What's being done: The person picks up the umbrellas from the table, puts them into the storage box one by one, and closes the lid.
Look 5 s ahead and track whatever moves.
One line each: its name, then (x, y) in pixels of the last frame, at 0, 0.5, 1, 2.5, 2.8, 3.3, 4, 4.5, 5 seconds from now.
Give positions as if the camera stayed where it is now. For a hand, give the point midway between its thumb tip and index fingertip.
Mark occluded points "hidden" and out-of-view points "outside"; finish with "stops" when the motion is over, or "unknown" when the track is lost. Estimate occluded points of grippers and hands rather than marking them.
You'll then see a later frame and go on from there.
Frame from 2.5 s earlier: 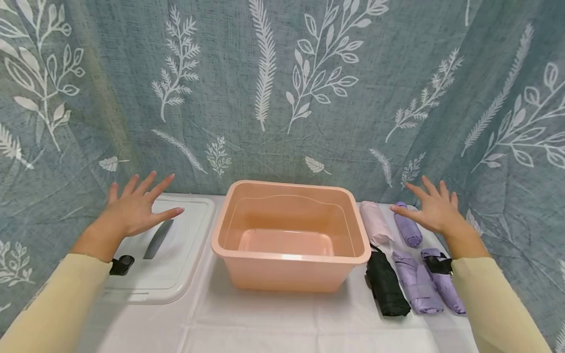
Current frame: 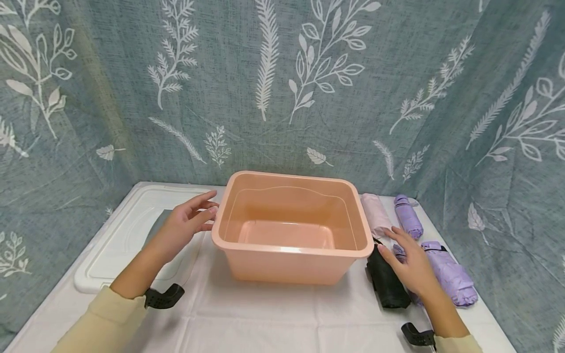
right hand: (367, 238) (368, 245) (366, 252) (365, 259) (365, 260) (361, 260) (357, 262) stops

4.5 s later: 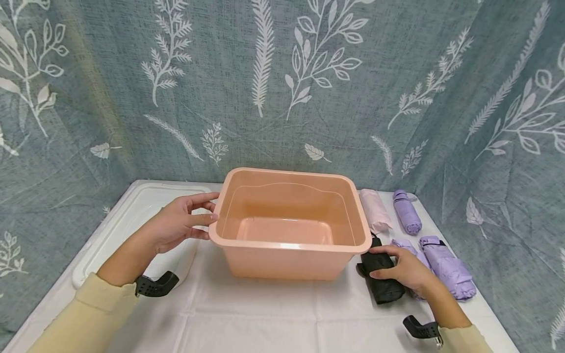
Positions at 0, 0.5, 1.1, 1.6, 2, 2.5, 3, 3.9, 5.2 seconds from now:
black folded umbrella: (380, 274) (378, 272) (379, 259) (384, 247) (388, 236) (387, 223) (383, 209) (367, 196) (308, 192)
right hand: (355, 260) (354, 258) (357, 247) (365, 237) (372, 227) (371, 215) (367, 199) (351, 183) (290, 180)

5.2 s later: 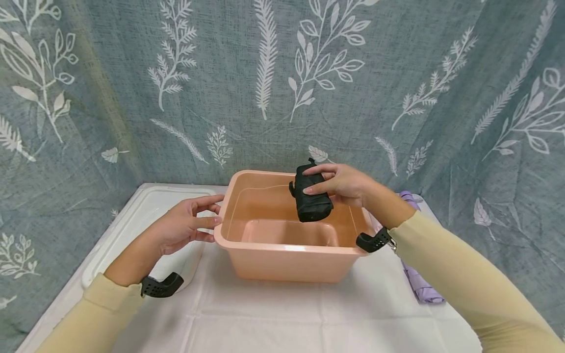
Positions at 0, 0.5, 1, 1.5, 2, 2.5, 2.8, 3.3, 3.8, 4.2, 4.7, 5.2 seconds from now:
black folded umbrella: (312, 193) (292, 200) (279, 210) (269, 220) (266, 228) (264, 233) (262, 232) (262, 234) (263, 234) (259, 234) (253, 235) (254, 235)
right hand: (293, 181) (273, 188) (258, 200) (250, 210) (247, 221) (245, 230) (243, 231) (244, 234) (247, 233) (244, 231) (239, 231) (247, 221)

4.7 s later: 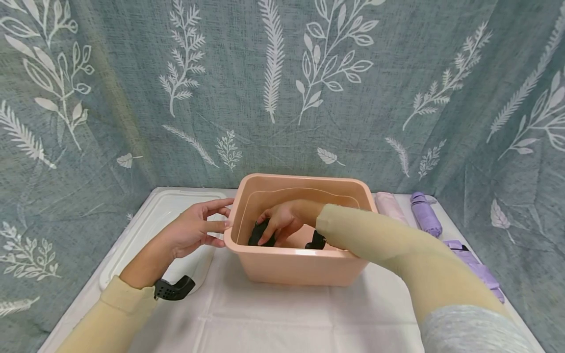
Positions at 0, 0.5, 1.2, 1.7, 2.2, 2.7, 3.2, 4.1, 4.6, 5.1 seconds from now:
right hand: (248, 233) (257, 223) (282, 198) (304, 194) (337, 189) (376, 195) (404, 213) (422, 244) (418, 251) (416, 255)

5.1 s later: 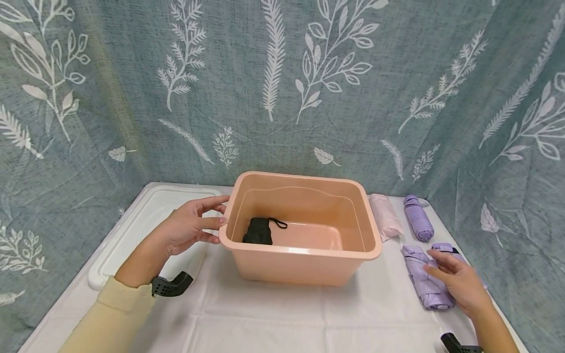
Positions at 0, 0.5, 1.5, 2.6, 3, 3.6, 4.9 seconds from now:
lavender folded umbrella: (427, 277) (427, 277) (424, 276) (422, 273) (419, 268) (414, 256) (417, 232)
right hand: (409, 256) (405, 262) (400, 264) (395, 267) (394, 260) (393, 245) (394, 223)

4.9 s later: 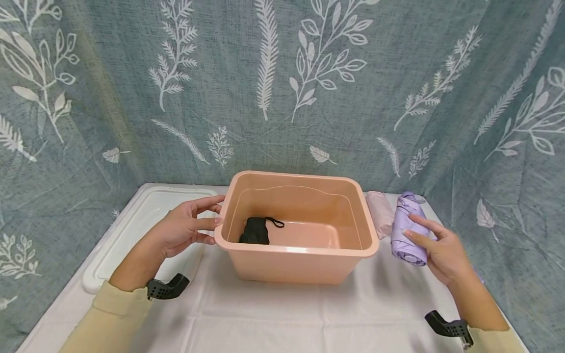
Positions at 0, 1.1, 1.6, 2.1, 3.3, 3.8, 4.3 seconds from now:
lavender folded umbrella: (410, 230) (390, 212) (370, 202) (349, 196) (313, 192) (300, 198) (295, 202)
right hand: (390, 221) (372, 203) (351, 193) (332, 188) (297, 183) (282, 187) (276, 193)

